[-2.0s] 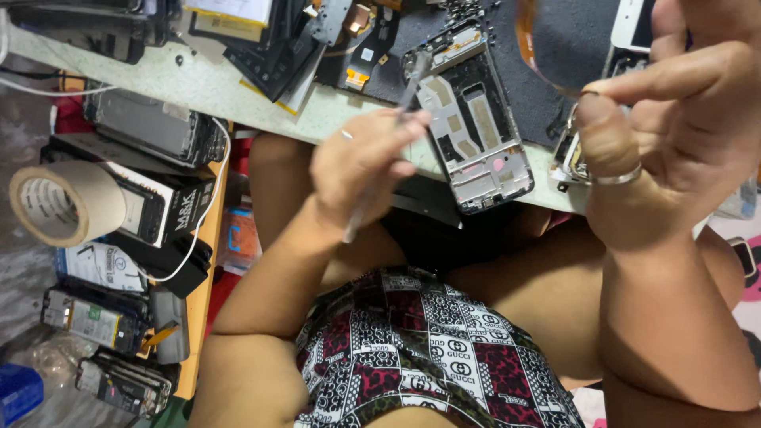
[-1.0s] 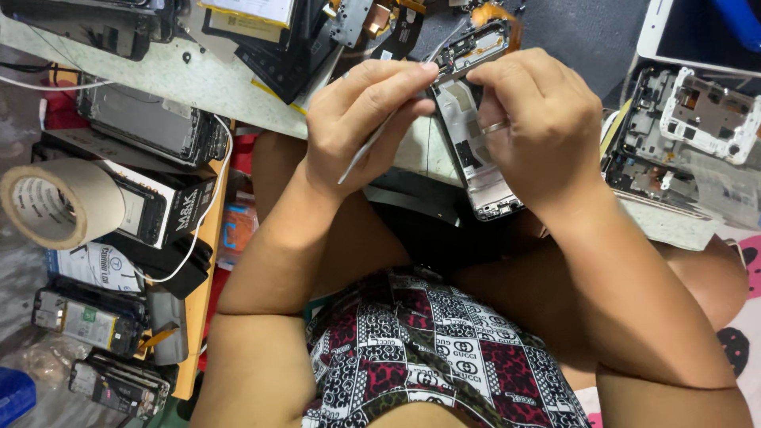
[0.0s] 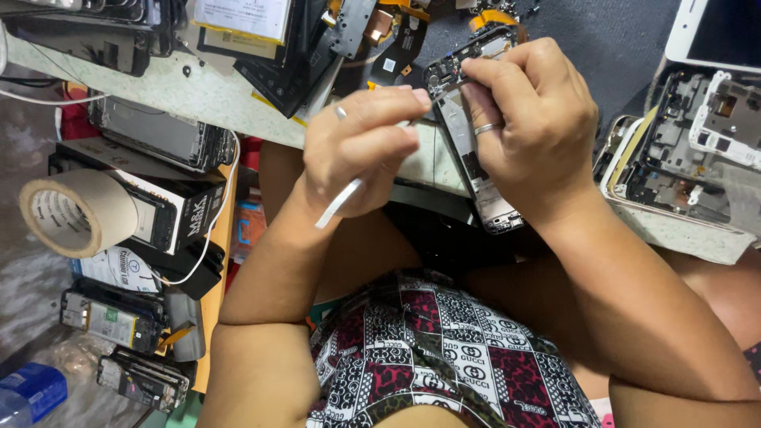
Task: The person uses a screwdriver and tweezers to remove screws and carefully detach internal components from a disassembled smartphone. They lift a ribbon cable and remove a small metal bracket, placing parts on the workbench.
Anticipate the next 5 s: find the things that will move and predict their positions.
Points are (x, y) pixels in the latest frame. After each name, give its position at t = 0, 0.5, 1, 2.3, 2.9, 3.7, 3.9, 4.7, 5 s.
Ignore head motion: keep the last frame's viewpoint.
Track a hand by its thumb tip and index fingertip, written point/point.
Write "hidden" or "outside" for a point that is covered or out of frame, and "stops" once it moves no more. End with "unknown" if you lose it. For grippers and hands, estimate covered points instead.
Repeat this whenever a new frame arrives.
flat metal pry tool: (371, 166) (417, 175) (423, 170) (426, 167) (411, 162) (447, 151) (447, 151) (353, 117) (373, 143)
orange ribbon cable: (497, 19) (499, 18) (503, 17) (526, 22) (535, 21) (534, 19) (531, 21) (533, 24) (525, 30)
left hand: (422, 136)/(408, 125) (432, 145)/(439, 132) (433, 148)/(442, 138) (436, 143)/(441, 138) (434, 136)/(443, 122) (453, 129)/(451, 131) (454, 127)/(448, 136) (393, 100)/(379, 89) (408, 111)/(401, 104)
right hand: (476, 89)/(476, 74) (478, 90)/(479, 74) (481, 87)/(486, 78) (483, 84)/(488, 54) (483, 85)/(491, 56) (477, 87)/(482, 56) (479, 87)/(483, 57) (476, 86)/(484, 49) (476, 86)/(479, 63)

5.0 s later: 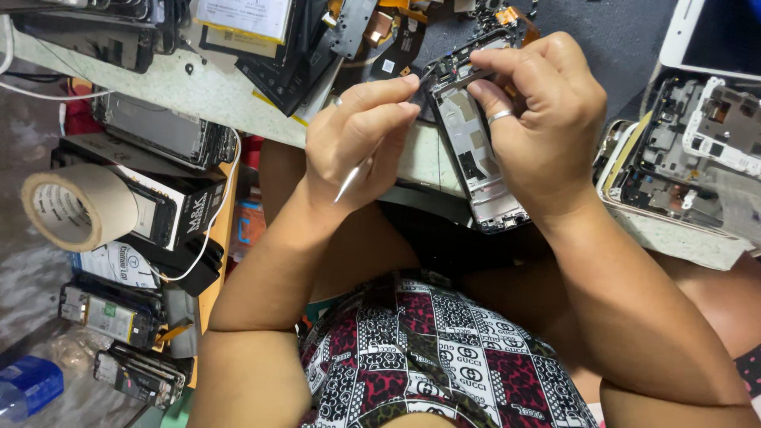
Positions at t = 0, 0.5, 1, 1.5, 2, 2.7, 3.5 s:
flat metal pry tool: (375, 143) (364, 131) (366, 133) (361, 133) (375, 133) (385, 121) (388, 123)
orange ribbon cable: (528, 31) (537, 32) (535, 19) (567, 51) (557, 68) stops
disassembled smartphone frame: (480, 136) (484, 134) (480, 133) (483, 129) (480, 124) (508, 131) (511, 122)
left hand: (410, 111)/(403, 104) (401, 101)/(385, 96) (398, 104)/(389, 101) (394, 101)/(381, 101) (406, 104)/(398, 100) (409, 90)/(407, 85) (412, 95)/(412, 84)
right hand: (478, 87)/(481, 64) (483, 80)/(487, 69) (506, 66)/(499, 64) (580, 118)/(563, 96) (447, 205)/(492, 118) (486, 202)/(520, 122) (490, 201)/(523, 119)

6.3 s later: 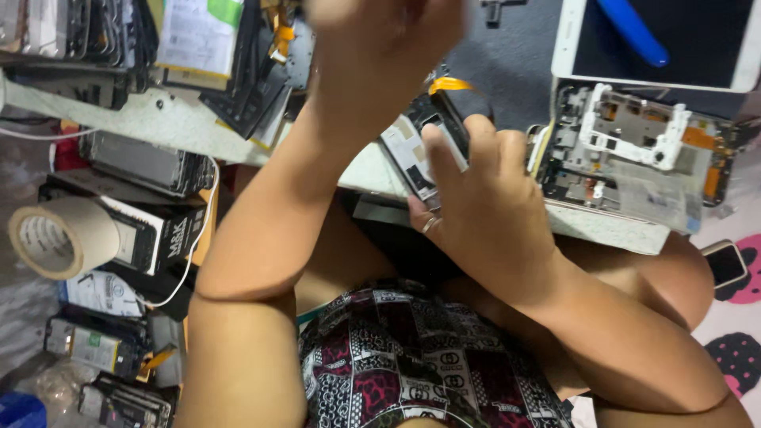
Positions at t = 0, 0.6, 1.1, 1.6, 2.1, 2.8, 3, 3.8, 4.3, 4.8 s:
disassembled smartphone frame: (434, 149) (419, 144) (420, 144) (421, 145) (421, 144) (422, 143) (421, 141) (424, 144) stops
silver knurled-handle precision tool: hidden (297, 135) (292, 123) (304, 113) (281, 172) (306, 185) (306, 180) (289, 145) (328, 167) (329, 162)
right hand: (416, 202)/(430, 128) (413, 205)/(408, 134) stops

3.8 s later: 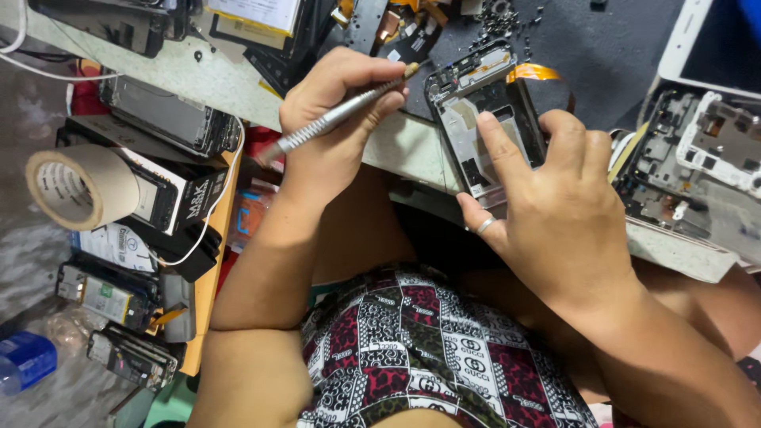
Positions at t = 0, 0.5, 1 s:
silver knurled-handle precision tool: (339, 114) (381, 143) (383, 138)
left hand: (403, 96)/(394, 73) (438, 114)/(428, 100) (437, 114)/(418, 101)

